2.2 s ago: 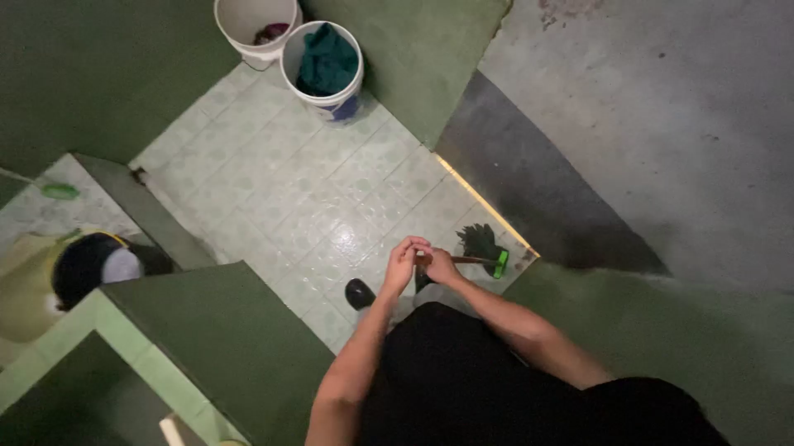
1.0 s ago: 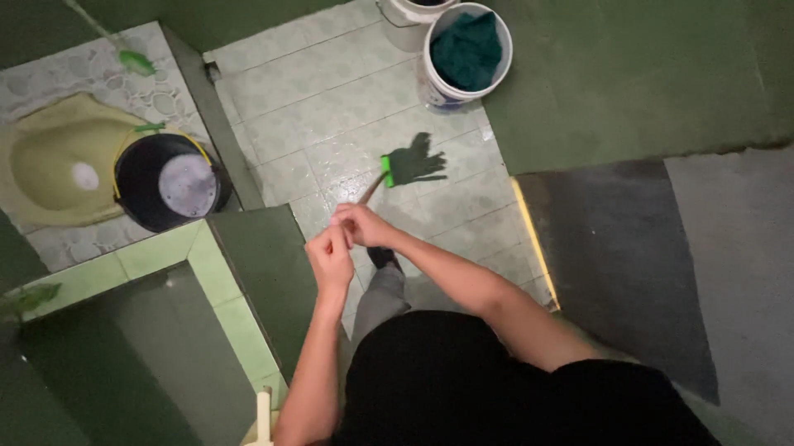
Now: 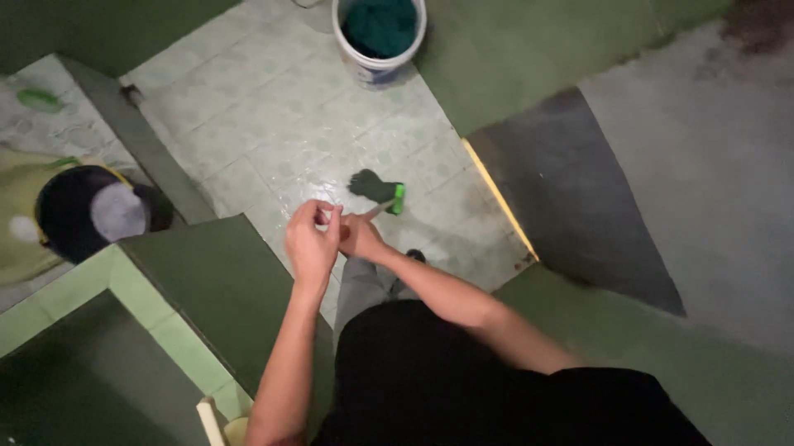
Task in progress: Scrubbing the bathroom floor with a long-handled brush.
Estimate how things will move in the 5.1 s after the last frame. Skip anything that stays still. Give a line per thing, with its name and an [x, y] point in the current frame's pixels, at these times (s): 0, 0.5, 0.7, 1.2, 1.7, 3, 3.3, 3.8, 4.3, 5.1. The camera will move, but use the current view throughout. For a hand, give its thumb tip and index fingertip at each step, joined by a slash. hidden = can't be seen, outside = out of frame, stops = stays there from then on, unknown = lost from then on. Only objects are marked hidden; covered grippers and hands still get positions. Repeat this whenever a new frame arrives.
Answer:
mop with red handle and green head: [392, 201] [542, 286] [531, 277] [383, 184] [236, 125] [449, 245] [383, 193] [210, 84] [259, 107] [241, 87]
left hand: [339, 208]/[328, 212] [484, 251]/[489, 262] [471, 236]/[472, 253] [320, 192]/[333, 202] [275, 216]/[275, 232] [381, 193]/[384, 214] [313, 163]/[320, 188] [237, 153]/[239, 173] [244, 121]/[242, 134] [340, 155]/[346, 166]
right hand: [331, 238]/[339, 238] [472, 263]/[473, 252] [462, 255]/[466, 256] [334, 208]/[324, 202] [261, 218]/[275, 214] [387, 223]/[388, 221] [331, 193]/[332, 194] [236, 164]/[245, 158] [267, 162]/[276, 156] [346, 188]/[345, 183]

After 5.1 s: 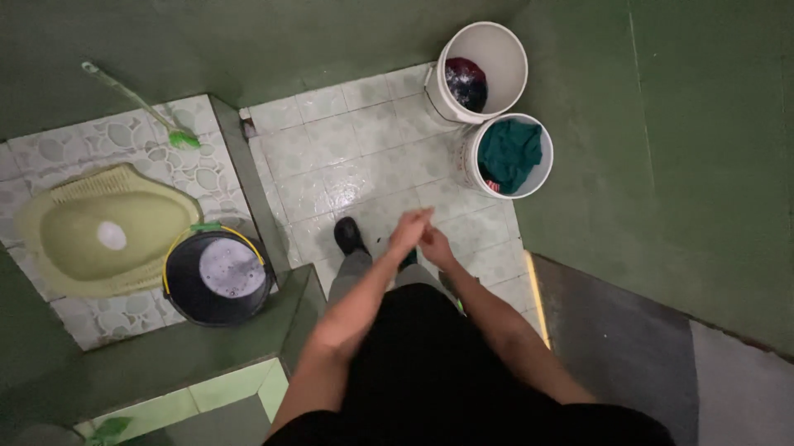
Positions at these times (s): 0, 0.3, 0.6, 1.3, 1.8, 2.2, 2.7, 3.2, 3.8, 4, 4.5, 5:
mop with red handle and green head: [378, 132] [372, 121] [367, 112] [284, 182] [262, 243] [255, 242] [280, 377] outside outside [275, 434] [292, 296] outside
left hand: [431, 210]/[431, 222] [380, 135]/[383, 156] [349, 141]/[349, 156] [318, 192]/[324, 214] [339, 273]/[338, 276] [363, 302]/[360, 308] [356, 424]/[367, 426] outside outside [336, 425]/[326, 424] [333, 347]/[330, 340] outside
right hand: [416, 237]/[415, 230] [377, 167]/[372, 158] [335, 155]/[334, 152] [306, 231]/[317, 223] [321, 288]/[328, 268] [337, 296]/[343, 279] [360, 411]/[355, 392] outside outside [336, 422]/[328, 413] [334, 325]/[332, 317] outside

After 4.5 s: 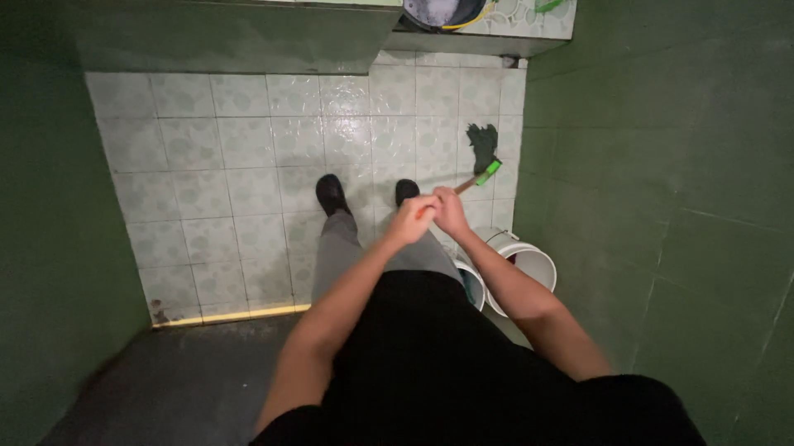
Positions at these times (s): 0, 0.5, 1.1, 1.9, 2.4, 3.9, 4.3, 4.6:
mop with red handle and green head: [484, 175] [293, 177] [117, 207] [476, 157] [492, 150] [163, 172] [395, 137] [524, 132]
left hand: [435, 211]/[440, 208] [247, 243]/[255, 246] [194, 298]/[190, 285] [435, 211]/[440, 200] [436, 173]/[437, 171] [247, 245]/[240, 244] [378, 222]/[375, 213] [467, 205]/[465, 199]
right hand: [427, 201]/[435, 200] [261, 236]/[268, 226] [186, 293]/[201, 275] [430, 207]/[435, 203] [426, 173]/[430, 175] [229, 246]/[241, 237] [365, 214]/[373, 208] [458, 190]/[465, 184]

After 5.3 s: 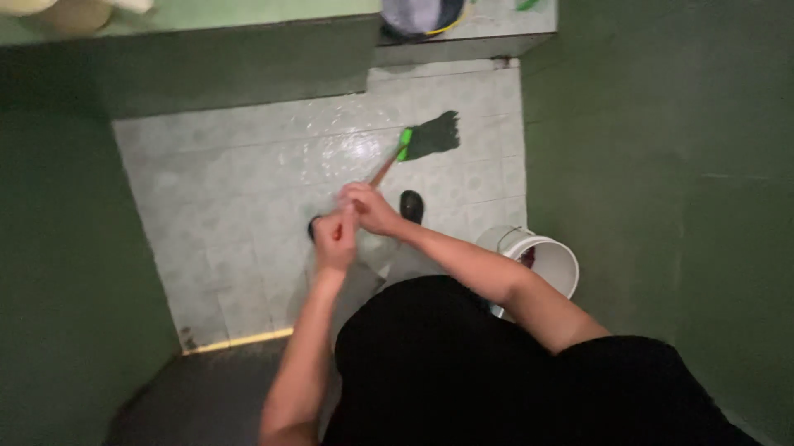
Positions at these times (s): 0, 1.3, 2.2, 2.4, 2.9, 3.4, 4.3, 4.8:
mop with red handle and green head: [403, 145] [338, 201] [515, 191] [467, 179] [334, 172] [354, 146] [412, 140] [450, 115]
left hand: [353, 211]/[355, 227] [375, 279]/[368, 258] [432, 234]/[439, 233] [381, 223]/[393, 218] [333, 232]/[328, 243] [372, 253]/[366, 272] [420, 328]/[417, 321] unknown
right hand: [345, 212]/[341, 203] [343, 255]/[358, 253] [430, 225]/[432, 217] [386, 218]/[390, 211] [321, 228]/[321, 220] [360, 191]/[361, 194] [409, 186]/[409, 196] [465, 195]/[460, 199]

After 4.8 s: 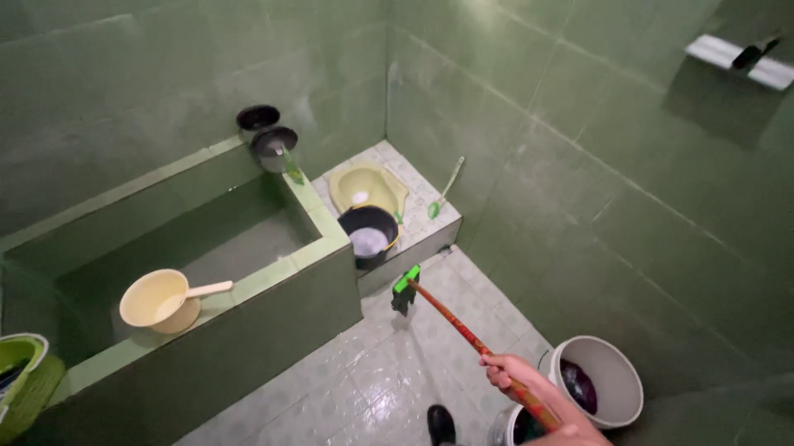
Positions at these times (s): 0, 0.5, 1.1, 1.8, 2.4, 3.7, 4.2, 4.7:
mop with red handle and green head: [440, 308] [440, 197] [398, 193] [406, 215] [389, 191] [399, 193] [422, 148] [460, 164]
right hand: [486, 356]/[485, 362] [479, 253]/[471, 258] [426, 233]/[424, 237] [430, 232]/[431, 236] [403, 221]/[402, 224] [401, 229]/[406, 225] [430, 188]/[436, 179] [465, 213]/[468, 218]

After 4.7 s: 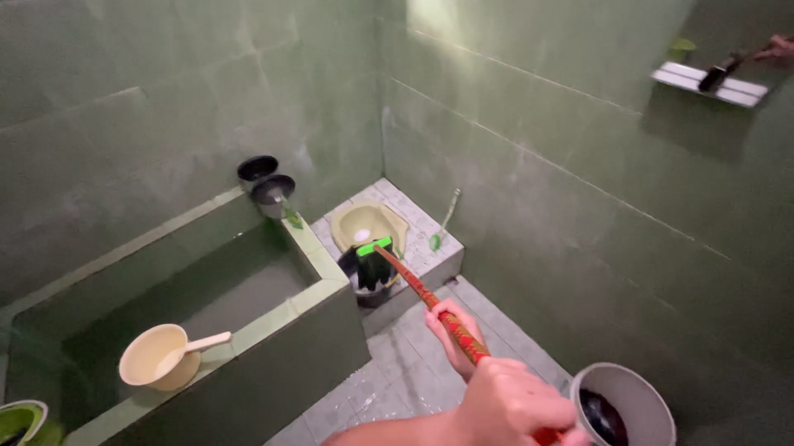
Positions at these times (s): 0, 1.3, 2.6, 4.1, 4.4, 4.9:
mop with red handle and green head: [409, 278] [514, 366] [480, 319] outside outside [460, 362]
left hand: [570, 433]/[532, 430] outside [571, 362]/[547, 364] outside outside [573, 434]/[573, 430]
right hand: [428, 319]/[433, 323] [519, 395]/[521, 397] [490, 323]/[496, 326] outside outside [499, 409]/[504, 413]

